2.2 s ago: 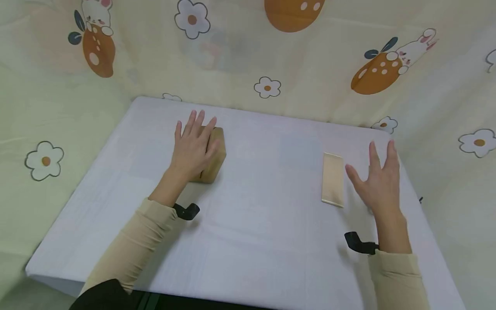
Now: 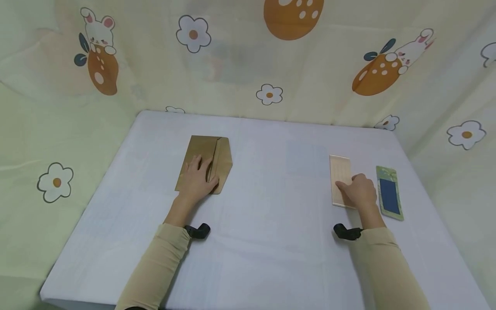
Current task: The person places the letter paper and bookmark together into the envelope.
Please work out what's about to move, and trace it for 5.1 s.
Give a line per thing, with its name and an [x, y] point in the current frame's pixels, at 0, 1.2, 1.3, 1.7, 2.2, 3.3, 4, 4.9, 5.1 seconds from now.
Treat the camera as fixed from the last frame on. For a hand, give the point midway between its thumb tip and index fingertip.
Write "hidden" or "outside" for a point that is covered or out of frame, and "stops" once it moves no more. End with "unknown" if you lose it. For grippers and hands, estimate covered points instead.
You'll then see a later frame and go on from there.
folded cream letter paper: [342, 181] [345, 181] [345, 180] [343, 180] [343, 180] [337, 180] [334, 179] [330, 177] [329, 177]
right hand: [350, 181] [359, 179] [360, 178] [358, 178] [357, 178] [352, 176] [348, 176] [344, 174] [343, 174]

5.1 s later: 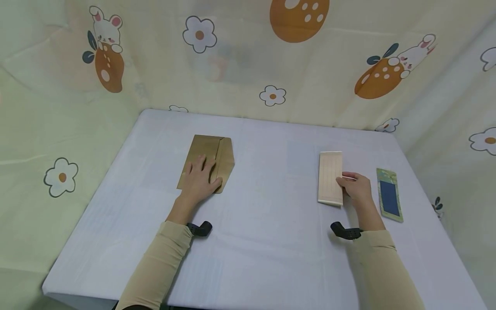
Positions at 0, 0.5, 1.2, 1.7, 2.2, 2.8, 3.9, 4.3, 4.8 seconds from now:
folded cream letter paper: [330, 178] [327, 178] [323, 178] [321, 177] [320, 177] [317, 176] [312, 176] stops
right hand: [345, 175] [341, 176] [338, 173] [336, 173] [335, 173] [332, 173] [327, 173] stops

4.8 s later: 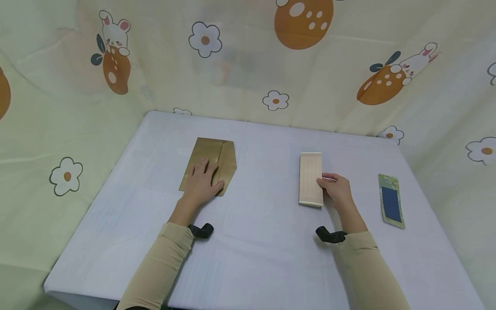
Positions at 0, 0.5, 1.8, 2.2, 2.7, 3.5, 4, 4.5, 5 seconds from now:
folded cream letter paper: [311, 179] [308, 179] [301, 176] [297, 175] [294, 174] [286, 172] [280, 172] [275, 172] [269, 173]
right hand: [326, 177] [323, 176] [316, 173] [313, 172] [309, 171] [301, 169] [295, 168] [291, 168] [285, 167]

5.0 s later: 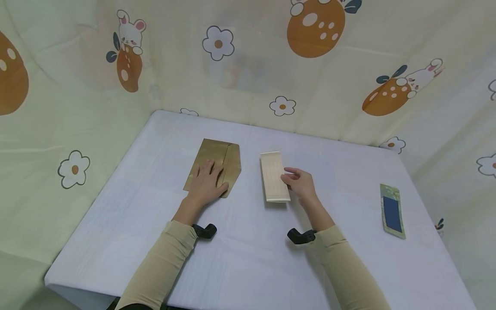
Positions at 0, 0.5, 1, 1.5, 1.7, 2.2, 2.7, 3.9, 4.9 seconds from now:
folded cream letter paper: [274, 177] [268, 175] [264, 174] [257, 172] [256, 172] [253, 174] [253, 172] [252, 164] [250, 170]
right hand: [290, 172] [285, 171] [280, 169] [275, 168] [272, 169] [269, 173] [268, 173] [269, 164] [267, 168]

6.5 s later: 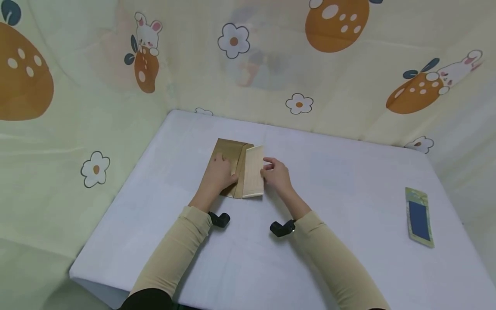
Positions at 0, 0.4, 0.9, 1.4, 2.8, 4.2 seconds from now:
folded cream letter paper: [253, 172] [251, 169] [250, 166] [244, 167] hidden hidden
right hand: [271, 164] [269, 163] [266, 159] [260, 160] [272, 165] [411, 202]

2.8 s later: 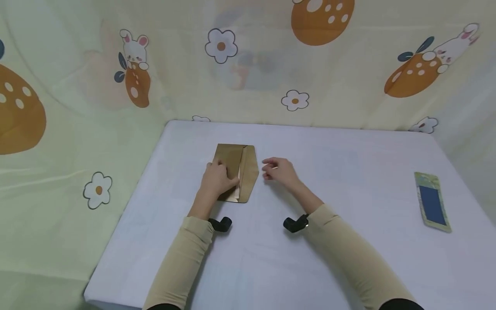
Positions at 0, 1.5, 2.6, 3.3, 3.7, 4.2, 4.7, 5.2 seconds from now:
green and blue bookmark: [432, 201] [432, 201] [432, 201] [433, 203] [434, 202] [430, 201] [421, 202] [410, 195]
right hand: [272, 165] [418, 188] [408, 191] [397, 183] [440, 190] [441, 199] [434, 199] [423, 188]

